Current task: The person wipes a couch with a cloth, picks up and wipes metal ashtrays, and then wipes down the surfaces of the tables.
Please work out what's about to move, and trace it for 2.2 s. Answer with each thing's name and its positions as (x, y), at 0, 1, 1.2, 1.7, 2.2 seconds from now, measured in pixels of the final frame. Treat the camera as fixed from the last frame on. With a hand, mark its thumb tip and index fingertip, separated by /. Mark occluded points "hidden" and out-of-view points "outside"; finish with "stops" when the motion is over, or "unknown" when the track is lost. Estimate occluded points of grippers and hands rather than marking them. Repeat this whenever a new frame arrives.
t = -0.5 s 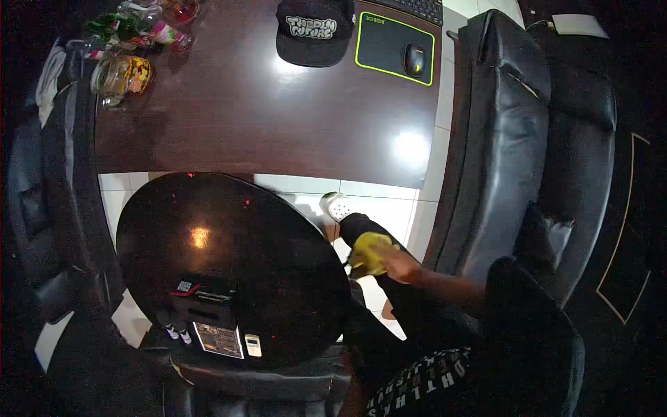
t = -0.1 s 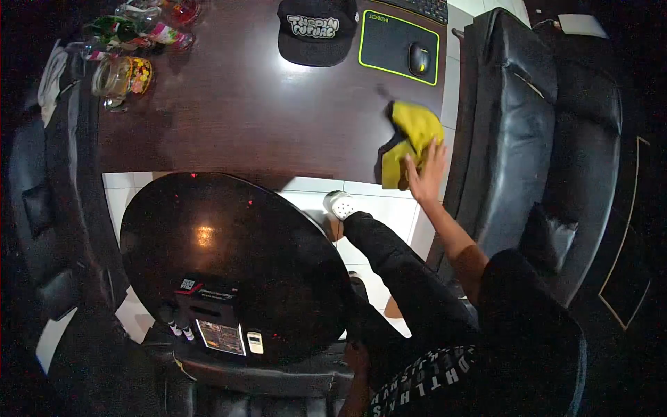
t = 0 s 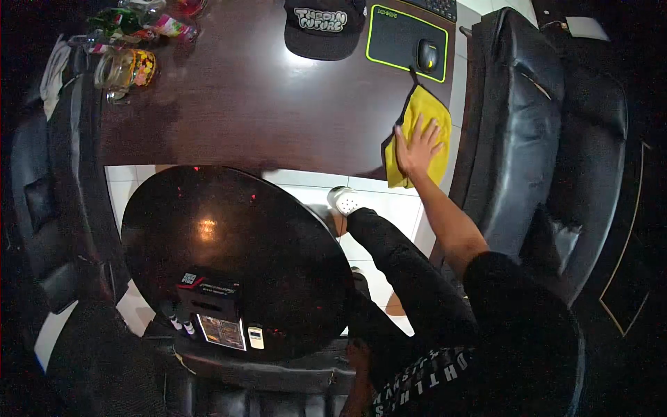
yellow cleaning cloth: (419, 136) (423, 144) (425, 133) (416, 179) (424, 214)
left hand: (360, 339)/(354, 338) (360, 337)/(354, 337) (362, 338)/(354, 338) (372, 328)/(368, 328) (376, 340)/(371, 337)
right hand: (399, 130)/(423, 116) (401, 160)/(417, 127) (415, 117)/(443, 108) (433, 161)/(436, 166) (433, 197)/(437, 191)

